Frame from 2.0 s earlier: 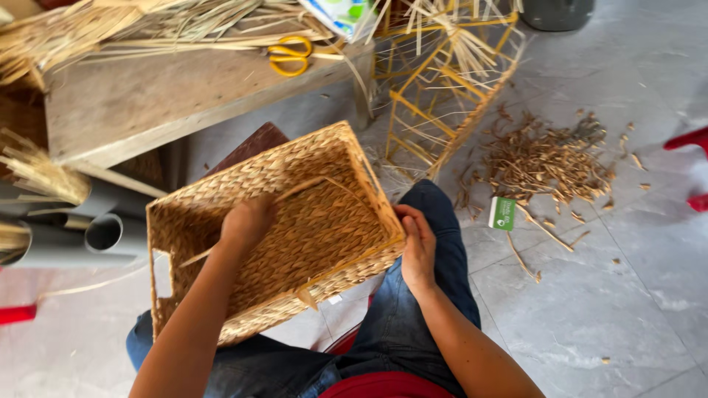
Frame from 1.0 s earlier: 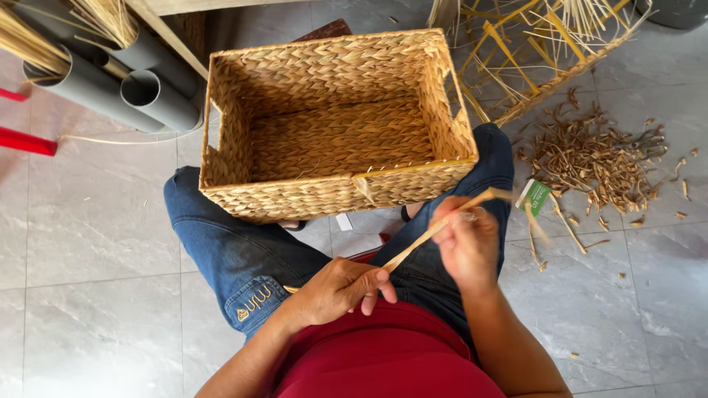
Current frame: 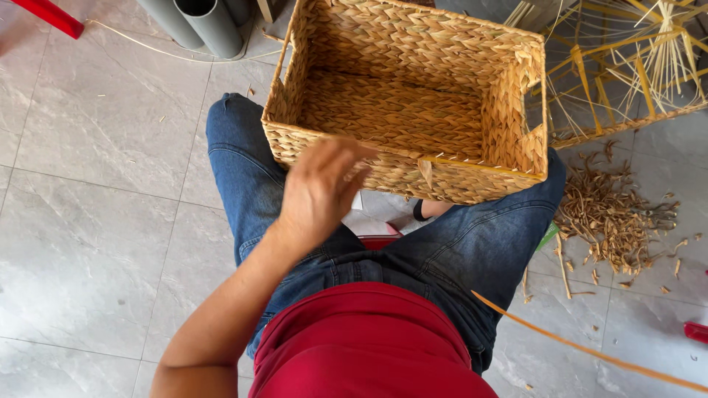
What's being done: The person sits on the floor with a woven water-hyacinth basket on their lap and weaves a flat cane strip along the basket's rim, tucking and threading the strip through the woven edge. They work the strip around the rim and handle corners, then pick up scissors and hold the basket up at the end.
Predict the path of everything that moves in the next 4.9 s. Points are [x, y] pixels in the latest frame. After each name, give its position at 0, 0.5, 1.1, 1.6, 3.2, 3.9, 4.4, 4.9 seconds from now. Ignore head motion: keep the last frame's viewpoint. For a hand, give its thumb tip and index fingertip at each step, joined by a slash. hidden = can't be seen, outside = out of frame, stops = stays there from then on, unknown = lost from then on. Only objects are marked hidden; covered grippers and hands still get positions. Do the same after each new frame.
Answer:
flat cane strip: [603, 356] [538, 310] [542, 280] [444, 174] [478, 183] [517, 52] [542, 72] [521, 108]
left hand: [368, 175]/[371, 155] [364, 124]/[361, 131] [207, 105]/[155, 64] [419, 162]/[420, 152] [417, 154]/[408, 152] [426, 165]/[422, 162] [423, 163]/[419, 165] [419, 159]/[410, 164]
right hand: outside/[698, 312] [622, 224]/[607, 219] [595, 208]/[597, 206] [454, 176]/[461, 170] [466, 183]/[470, 169] outside unknown

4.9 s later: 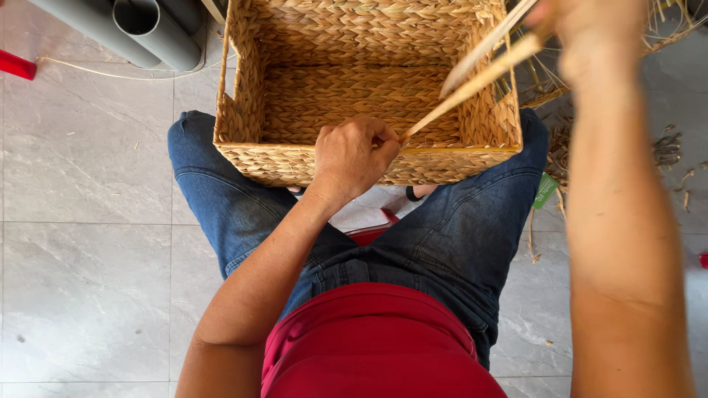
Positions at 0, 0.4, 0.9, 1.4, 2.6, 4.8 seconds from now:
flat cane strip: [492, 71] [428, 74] [427, 54] [410, 56] [527, 270] [461, 49]
left hand: [396, 142]/[389, 147] [394, 143]/[381, 142] [394, 143]/[382, 144] [392, 148]/[379, 143] [398, 140]/[379, 149] [406, 144]/[403, 145]
right hand: outside [446, 20]/[434, 41] [410, 77]/[404, 83] [396, 97]/[391, 107] [550, 294]/[574, 273] outside

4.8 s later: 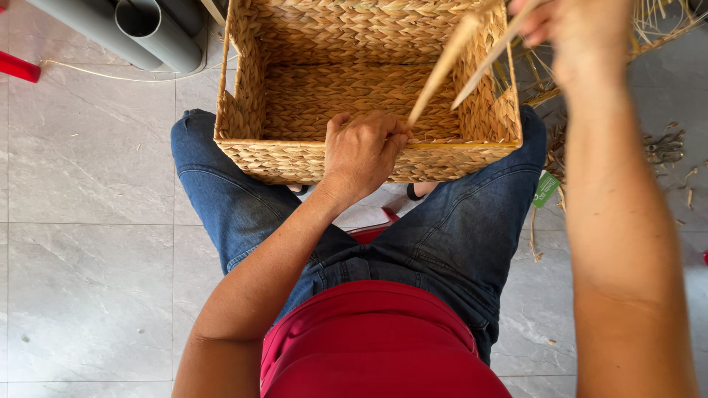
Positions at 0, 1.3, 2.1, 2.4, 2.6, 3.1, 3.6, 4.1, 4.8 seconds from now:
flat cane strip: [459, 42] [441, 62] [403, 52] [388, 90] [487, 257] [532, 250] [559, 245] [447, 56] [427, 25]
left hand: [406, 136]/[403, 137] [404, 152]/[394, 137] [402, 134]/[390, 136] [402, 134]/[388, 136] [403, 133]/[388, 138] [403, 136]/[388, 130] [400, 153]/[402, 144] [407, 142]/[399, 140] [399, 139]/[388, 143]
right hand: outside [423, 80]/[415, 84] [425, 152]/[425, 142] [425, 189]/[429, 183] [517, 260]/[523, 252] [505, 226]/[496, 219] [541, 236]/[519, 229] unknown

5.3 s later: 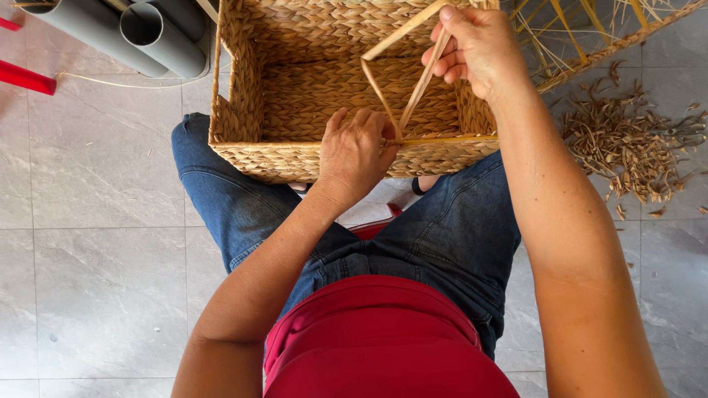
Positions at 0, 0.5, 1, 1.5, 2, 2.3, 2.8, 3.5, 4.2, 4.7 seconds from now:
flat cane strip: [412, 25] [406, 19] [418, 22] [398, 31] [419, 92] [357, 87] [534, 273] [559, 184] [427, 58] [492, 57]
left hand: [395, 146]/[386, 137] [397, 145]/[385, 133] [396, 146]/[386, 133] [402, 135]/[391, 129] [399, 130]/[390, 125] [397, 131]/[385, 125] [398, 130]/[386, 131] [394, 152]/[399, 143] [408, 139]/[400, 144] [415, 157]/[406, 147]
right hand: [447, 7]/[438, 36] [421, 63]/[415, 69] [413, 77]/[407, 83] [398, 95]/[394, 103] [400, 159]/[408, 146] [420, 177]/[434, 174] [460, 224]/[467, 193] [593, 190]/[566, 182] unknown

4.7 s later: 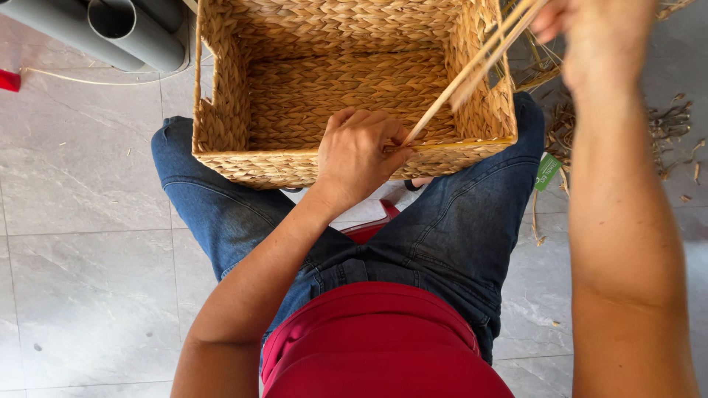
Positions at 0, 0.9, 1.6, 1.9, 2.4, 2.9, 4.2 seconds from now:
flat cane strip: [487, 50] [423, 53] [413, 148] [475, 296] [520, 234] [498, 264] [481, 39]
left hand: [409, 155]/[399, 145] [399, 151]/[391, 142] [399, 131]/[392, 130] [402, 131]/[391, 133] [396, 133]/[388, 127] [395, 148]/[407, 134] [404, 137]/[395, 134]
right hand: outside [426, 77]/[417, 90] [430, 172]/[440, 169] [539, 290]/[559, 291] [461, 178]/[456, 168] [432, 217]/[429, 202] outside

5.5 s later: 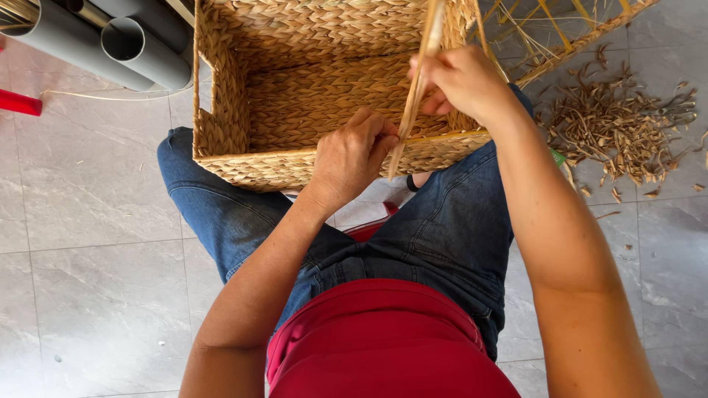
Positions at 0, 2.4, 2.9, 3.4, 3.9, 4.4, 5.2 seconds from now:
flat cane strip: [424, 64] [446, 28] [458, 43] [463, 40] [458, 46] [437, 54] [423, 148]
left hand: [395, 141]/[388, 137] [416, 132]/[407, 129] [409, 148]/[403, 137] [410, 140]/[403, 135] [414, 151]/[404, 141] [404, 147]/[399, 136] [407, 134]/[395, 134]

